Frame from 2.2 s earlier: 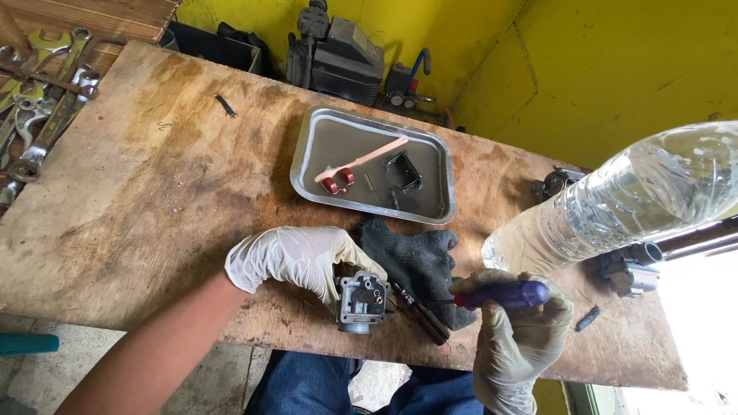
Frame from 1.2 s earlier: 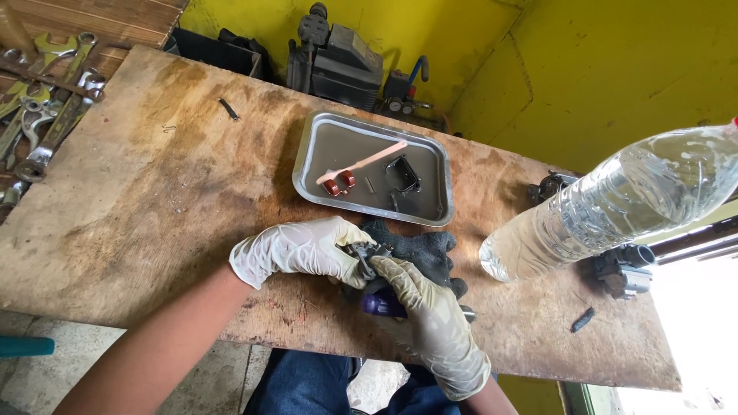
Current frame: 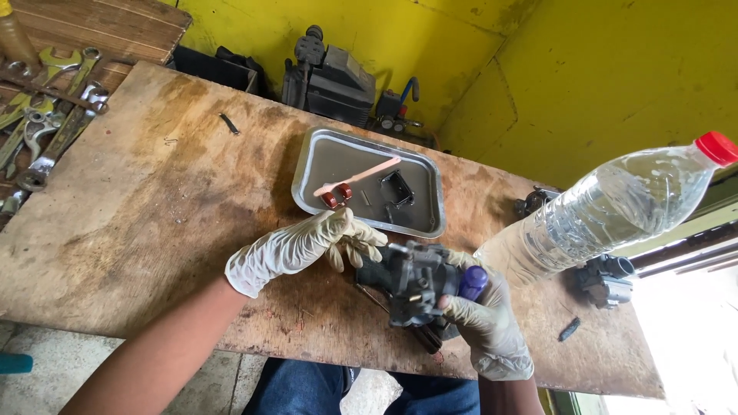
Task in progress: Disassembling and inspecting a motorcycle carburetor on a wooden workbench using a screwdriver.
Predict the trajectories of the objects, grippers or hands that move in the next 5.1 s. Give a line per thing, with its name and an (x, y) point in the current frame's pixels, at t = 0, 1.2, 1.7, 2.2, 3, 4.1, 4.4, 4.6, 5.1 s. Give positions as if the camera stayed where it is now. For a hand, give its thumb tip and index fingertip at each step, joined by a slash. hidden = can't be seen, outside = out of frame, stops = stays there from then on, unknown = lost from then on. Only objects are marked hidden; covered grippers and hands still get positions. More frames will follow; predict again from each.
grey metal carburetor body: (417, 284) (422, 283) (431, 259) (454, 285) (459, 285) (422, 257) (408, 257) (393, 248) (363, 224)
purple screwdriver handle: (470, 285) (471, 291) (481, 265) (489, 257) (487, 255) (483, 263) (462, 266) (445, 257) (397, 247)
screwdriver shaft with red collar: hidden hidden (449, 337) (444, 349) (440, 356) (449, 316) (439, 298) (433, 286) (417, 259)
left hand: (351, 217)/(389, 242) (355, 224)/(387, 247) (357, 225)/(390, 252) (362, 230)/(390, 254) (365, 233)/(392, 255) (349, 210)/(380, 228) (350, 202)/(365, 197) (361, 224)/(376, 206) (371, 266)/(380, 191)
right hand: (437, 302)/(427, 250) (432, 307)/(427, 260) (459, 261)/(447, 251) (484, 272)/(467, 263) (492, 283)/(462, 266) (444, 259)/(441, 247) (411, 268)/(423, 234) (386, 265)/(406, 224) (360, 260)/(384, 212)

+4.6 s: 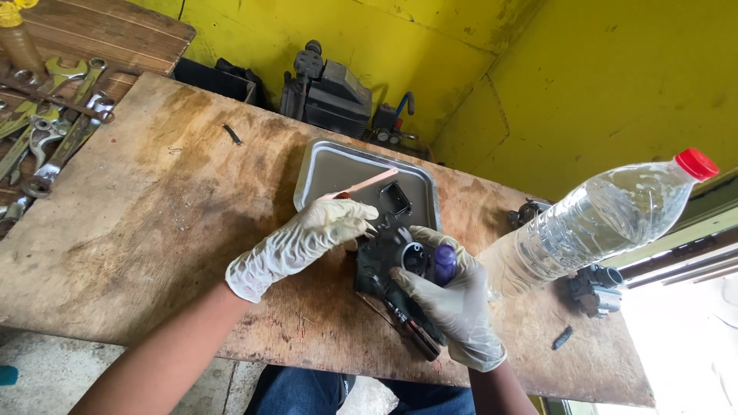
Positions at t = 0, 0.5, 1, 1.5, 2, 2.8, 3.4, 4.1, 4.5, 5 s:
grey metal carburetor body: (394, 254) (365, 230) (362, 212) (313, 161) (345, 162) (346, 170) (344, 176) (351, 177) (343, 176) (342, 173)
purple screwdriver handle: (444, 263) (399, 253) (437, 249) (408, 275) (405, 280) stops
screwdriver shaft with red collar: (433, 291) (417, 264) (403, 239) hidden hidden hidden hidden hidden hidden hidden
left hand: (365, 230)/(377, 214) (373, 271)/(381, 200) (356, 239)/(362, 184) (306, 177)/(307, 140) (328, 150)/(350, 146) (327, 180)/(367, 162) (344, 183)/(347, 146) (324, 153)/(338, 159) (315, 172)/(331, 154) (336, 192)/(333, 161)
right hand: (387, 270)/(406, 231) (362, 265)/(385, 219) (394, 252)/(406, 226) (409, 290)/(404, 263) (404, 292)/(405, 268) (403, 291)/(402, 266) (400, 291)/(403, 267) stops

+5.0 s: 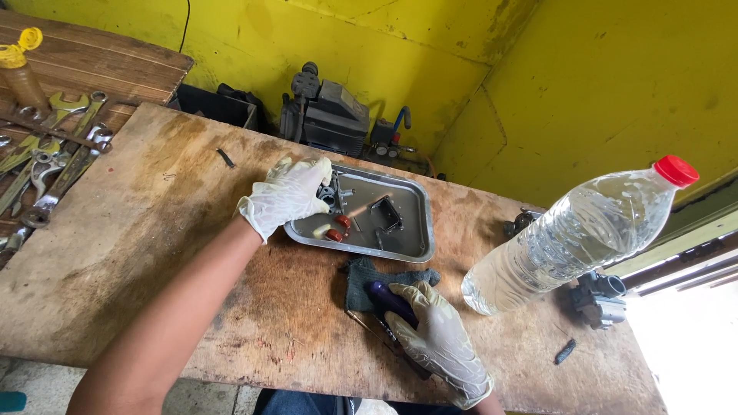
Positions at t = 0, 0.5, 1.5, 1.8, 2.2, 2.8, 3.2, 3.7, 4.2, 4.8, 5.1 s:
left hand: (325, 212)/(321, 182) (303, 175)/(321, 169) (316, 171)/(327, 181) (309, 173)/(322, 181) (303, 208)/(338, 175) (306, 183)/(328, 181) (291, 196)/(334, 183) (292, 219)/(313, 191) (305, 225)/(333, 182) (307, 213)/(319, 175) (308, 229)/(318, 183)

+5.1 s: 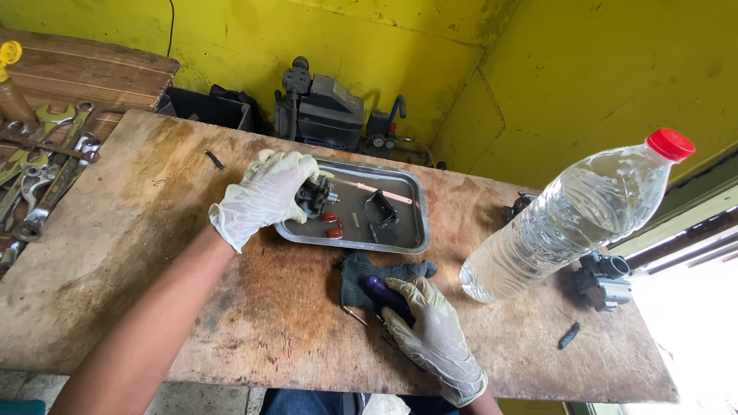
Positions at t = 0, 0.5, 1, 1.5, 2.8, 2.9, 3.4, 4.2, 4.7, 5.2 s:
purple screwdriver handle: (389, 295) (388, 296) (388, 296) (387, 297) (390, 296) (394, 291) (406, 287) (433, 225) (427, 189) (428, 199)
screwdriver shaft with red collar: hidden hidden hidden hidden hidden hidden (432, 316) (416, 275) (380, 213) (381, 221)
left hand: (300, 227)/(307, 179) (314, 230)/(317, 167) (307, 219)/(315, 176) (302, 163)/(318, 169) (300, 213)/(307, 158) (297, 211)/(304, 160) (289, 210)/(294, 163) (308, 225)/(304, 173) (314, 225)/(310, 173) (332, 230)/(321, 174)
right hand: (385, 310)/(388, 279) (385, 310)/(388, 278) (385, 311)/(388, 279) (385, 311)/(389, 280) (398, 309)/(398, 283) (401, 307)/(401, 281) (411, 304)/(415, 281) (419, 241)/(447, 202) (417, 190)/(451, 178) (418, 202)/(453, 184)

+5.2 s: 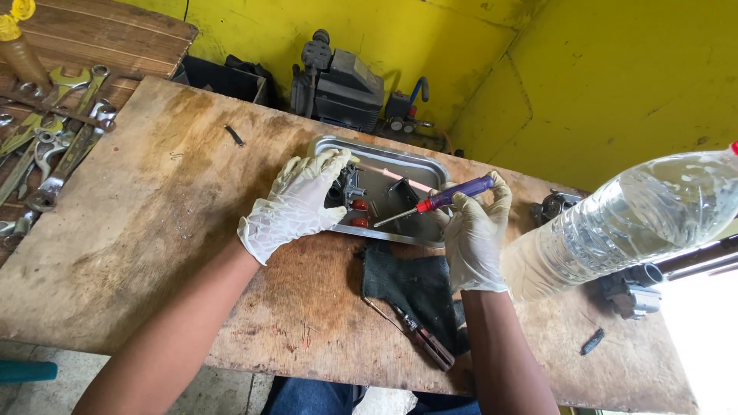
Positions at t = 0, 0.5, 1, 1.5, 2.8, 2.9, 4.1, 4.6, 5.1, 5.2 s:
purple screwdriver handle: (462, 191) (405, 207) (378, 215) (362, 199) (340, 194) (339, 191) (343, 188) (345, 189) (349, 197) (347, 197)
screwdriver shaft with red collar: (409, 212) (415, 261) (407, 269) (382, 237) (429, 233) (417, 240) (422, 229) (413, 228) (408, 232) (406, 233)
left hand: (355, 217)/(347, 157) (368, 199)/(359, 138) (397, 230)/(398, 199) (371, 191)/(370, 180) (353, 182)/(340, 172) (349, 179)/(335, 169) (334, 174)/(339, 167) (321, 169)/(327, 170) (353, 188)/(340, 182) (351, 188)/(335, 180)
right hand: (451, 195)/(490, 177) (410, 213)/(422, 187) (370, 233)/(380, 198) (377, 237)/(373, 232) (403, 240)/(416, 225) (403, 243)/(418, 227) (411, 236)/(417, 220) (388, 227)/(401, 206) (376, 231)/(396, 208) (375, 233)/(395, 206)

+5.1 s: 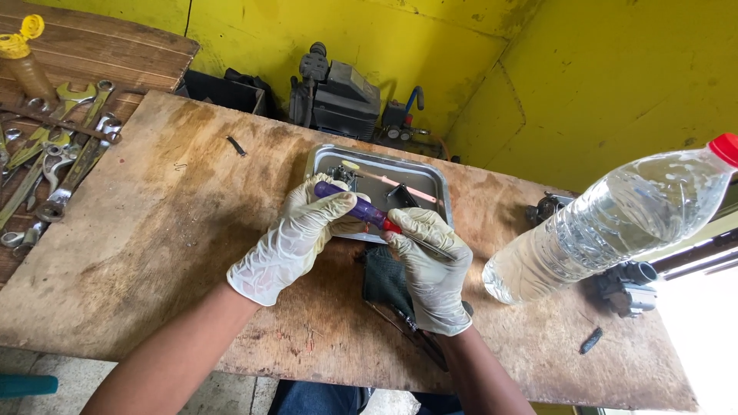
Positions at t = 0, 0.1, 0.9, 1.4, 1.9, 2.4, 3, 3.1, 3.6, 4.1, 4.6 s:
grey metal carburetor body: (343, 176) (343, 176) (343, 176) (342, 194) (348, 193) (345, 196) (343, 196) (341, 197) stops
purple screwdriver handle: (351, 203) (349, 203) (422, 181) (449, 179) (451, 191) (451, 194) (435, 207) (433, 207) (434, 214) stops
screwdriver shaft with red collar: (408, 235) (406, 236) (425, 252) (409, 208) (402, 197) (400, 199) (397, 203) stops
left hand: (354, 195)/(341, 189) (352, 194)/(336, 188) (354, 182)/(347, 159) (356, 222)/(339, 166) (354, 227)/(341, 175) (357, 227)/(343, 175) (357, 222)/(342, 176) stops
right hand: (377, 235)/(396, 212) (376, 236)/(395, 211) (407, 206)/(440, 145) (434, 178)/(472, 157) (433, 166)/(479, 171) (432, 169)/(477, 176) (435, 192)/(447, 201) (433, 195)/(443, 203) (434, 206)/(436, 211) (430, 206)/(432, 215) (432, 210)/(432, 221)

